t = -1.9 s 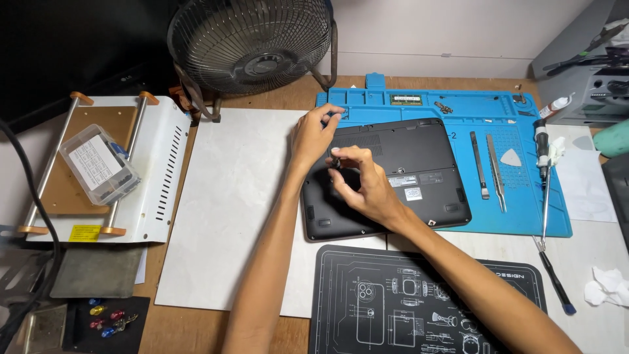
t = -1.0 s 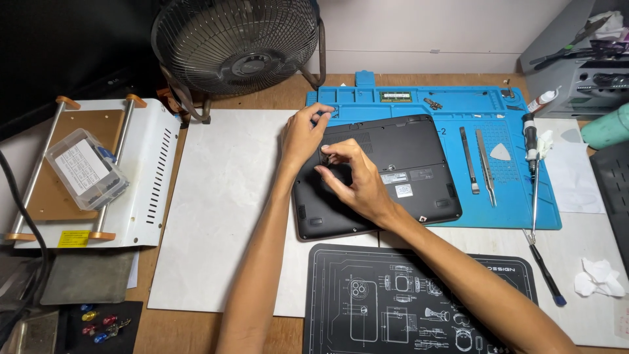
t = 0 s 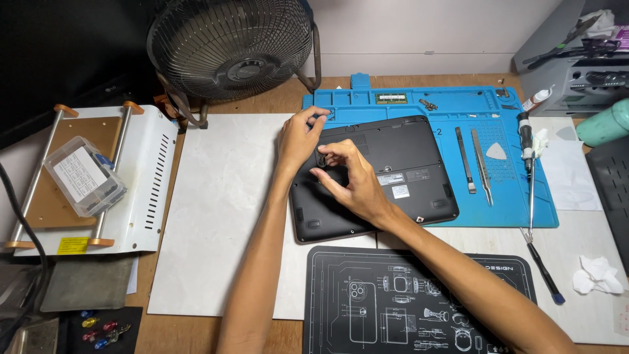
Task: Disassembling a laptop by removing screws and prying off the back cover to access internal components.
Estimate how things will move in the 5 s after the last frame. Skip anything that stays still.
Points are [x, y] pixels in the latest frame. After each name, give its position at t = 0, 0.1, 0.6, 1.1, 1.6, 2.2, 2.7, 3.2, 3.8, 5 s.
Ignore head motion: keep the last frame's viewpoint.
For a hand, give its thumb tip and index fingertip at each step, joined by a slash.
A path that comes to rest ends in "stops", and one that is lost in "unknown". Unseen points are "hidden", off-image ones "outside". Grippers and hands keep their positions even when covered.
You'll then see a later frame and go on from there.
black precision screwdriver with silver cap: [322, 159] [323, 158] [323, 159] [323, 157] [322, 159] [322, 158] [320, 159] [368, 124] stops
left hand: [322, 119]/[329, 114] [322, 119]/[330, 114] [323, 120]/[330, 115] [323, 120]/[330, 115] [323, 120]/[330, 114] [323, 120]/[330, 114] [323, 120]/[330, 114] [322, 121]/[330, 113] [332, 130]/[339, 123] [331, 127]/[345, 114]
right hand: [319, 169]/[324, 147] [321, 168]/[324, 147] [320, 169]/[323, 147] [321, 168]/[322, 145] [319, 170]/[321, 147] [321, 168]/[320, 146] [320, 172]/[320, 145] [355, 132]/[360, 120] [364, 125]/[374, 117] [362, 125]/[373, 118]

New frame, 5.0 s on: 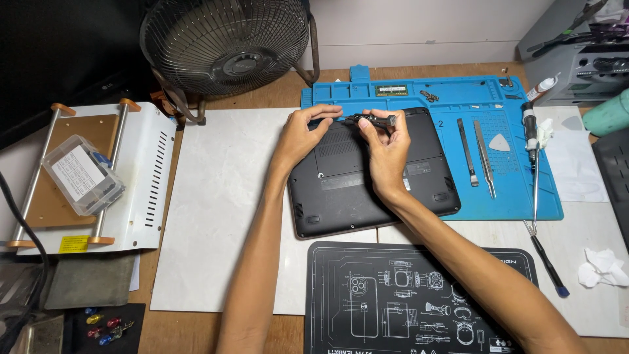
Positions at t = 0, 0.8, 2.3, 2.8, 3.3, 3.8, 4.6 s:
black precision screwdriver with silver cap: [368, 120] [368, 119] [369, 121] [369, 130] [406, 104] [413, 107] [432, 104]
left hand: [330, 121]/[344, 108] [319, 117]/[329, 100] [322, 116]/[333, 103] [322, 116]/[333, 104] [323, 116]/[334, 106] [324, 116]/[334, 107] [332, 118]/[336, 114]
right hand: [363, 118]/[373, 111] [362, 117]/[372, 111] [370, 113]/[373, 111] [365, 117]/[353, 119] [399, 110]/[402, 117] [409, 103]/[416, 115] [424, 85]/[415, 107]

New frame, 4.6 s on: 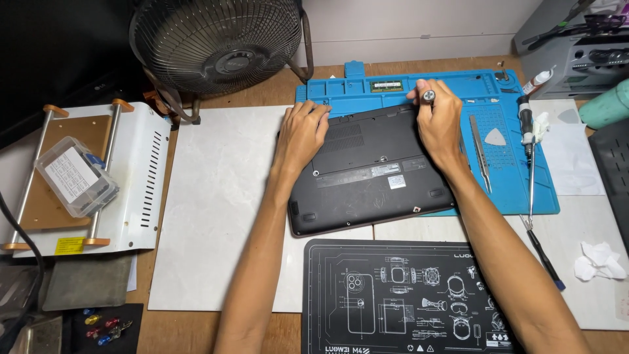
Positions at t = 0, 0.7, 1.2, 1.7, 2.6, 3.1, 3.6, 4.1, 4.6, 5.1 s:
black precision screwdriver with silver cap: [426, 99] [392, 117] [391, 118] [388, 116] [392, 118] [401, 113] [413, 105] [489, 61] [451, 77] [390, 97]
narrow black laptop access panel: [374, 138] [373, 139] [372, 139] [372, 139] [374, 142] [377, 140] [391, 142] [397, 117] [347, 128] [312, 139]
left hand: [326, 115]/[331, 111] [341, 119]/[342, 115] [358, 127]/[355, 126] [358, 127]/[356, 123] [360, 128]/[357, 124] [359, 123]/[349, 125] [401, 167]/[393, 111] [365, 157]/[387, 108] [358, 140]/[345, 103] [347, 160]/[351, 92]
right hand: [418, 81]/[409, 103] [381, 104]/[395, 114] [381, 103]/[394, 113] [381, 103]/[392, 114] [380, 102]/[397, 119] [383, 93]/[405, 115] [392, 86]/[423, 121] [455, 45]/[453, 80] [407, 82]/[410, 96] [360, 104]/[360, 116]

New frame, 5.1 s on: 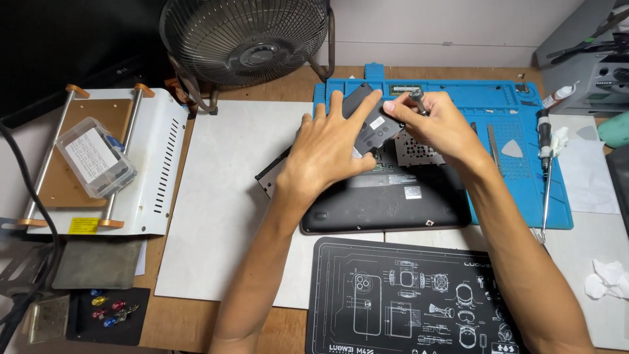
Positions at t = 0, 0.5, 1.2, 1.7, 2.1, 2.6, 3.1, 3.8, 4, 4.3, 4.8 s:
black precision screwdriver with silver cap: [419, 99] [420, 103] [425, 115] [454, 101] [490, 126] [519, 129] [509, 128] [511, 139] [511, 139] hidden hidden
narrow black laptop access panel: [339, 136] [250, 168] [215, 186] stops
black laptop bottom cover: [383, 179] [383, 179] [383, 179] [382, 174] [386, 173] [384, 175] [383, 173] [385, 170] [390, 164] [401, 159] [413, 158]
laptop body with red trim: [383, 177] [383, 177] [383, 177] [382, 172] [386, 171] [384, 172] [383, 171] [385, 168] [390, 162] [401, 156] [413, 152]
left hand: [367, 159]/[377, 91] [286, 144]/[275, 102] [246, 156]/[225, 121] [319, 132]/[304, 126] [334, 138]/[317, 122] [336, 138]/[318, 124] [337, 136]/[316, 124] [340, 130]/[322, 114] [346, 120]/[329, 100] [351, 116]/[332, 88] [356, 113]/[331, 89]
right hand: [386, 105]/[385, 117] [392, 105]/[392, 113] [400, 120]/[433, 136] [448, 108]/[457, 117] [488, 126]/[490, 122] [517, 135]/[522, 124] [487, 134]/[488, 129] [452, 140]/[461, 133] [475, 136]/[479, 129] [499, 133]/[504, 126] [521, 139]/[531, 134]

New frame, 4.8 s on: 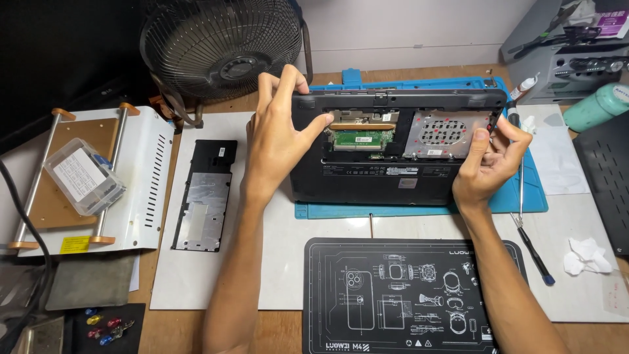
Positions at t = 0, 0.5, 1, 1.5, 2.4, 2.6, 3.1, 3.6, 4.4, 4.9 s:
black laptop bottom cover: [388, 155] [388, 159] [387, 158] [389, 157] [391, 158] [391, 158] [388, 155] [380, 154] [375, 177] [372, 182]
laptop body with red trim: [388, 150] [387, 154] [387, 154] [390, 151] [392, 152] [392, 152] [387, 149] [380, 151] [375, 175] [373, 179]
left hand: [330, 117]/[304, 96] [335, 119]/[301, 97] [335, 118]/[300, 98] [335, 117]/[300, 97] [335, 118]/[301, 99] [334, 117]/[302, 99] [334, 115]/[303, 95] [326, 116]/[299, 96] [328, 136]/[311, 128] [324, 143]/[306, 140]
right hand: [486, 131]/[495, 125] [482, 132]/[508, 112] [486, 115]/[497, 96] [472, 120]/[489, 93] [465, 120]/[491, 99] [466, 118]/[492, 99] [456, 117]/[499, 80] [440, 113]/[477, 77] [419, 136]/[445, 120] [425, 140]/[440, 129]

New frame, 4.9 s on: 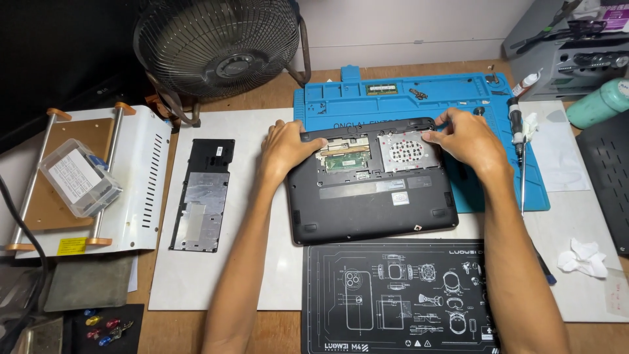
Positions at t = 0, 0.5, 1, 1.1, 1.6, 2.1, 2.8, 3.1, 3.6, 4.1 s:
narrow black laptop access panel: [202, 195] [202, 195] [202, 195] [202, 195] [202, 195] [202, 195] [202, 195] [202, 195] [202, 198] [199, 167]
black laptop bottom cover: [371, 181] [371, 182] [372, 181] [373, 181] [373, 180] [376, 173] [334, 186] stops
left hand: [322, 142]/[303, 139] [323, 146]/[303, 138] [320, 144]/[303, 138] [319, 144]/[303, 138] [318, 144]/[304, 137] [317, 136]/[296, 136] [274, 160]/[253, 162] [255, 144]/[234, 146] [238, 167]/[187, 130] [204, 117]/[205, 110]
right hand: [425, 138]/[440, 126] [428, 141]/[437, 131] [436, 138]/[438, 130] [436, 138]/[438, 130] [440, 136]/[440, 130] [443, 114]/[446, 111] [393, 130]/[386, 118] [386, 131]/[386, 117] [384, 125]/[388, 109] [381, 120]/[381, 103]

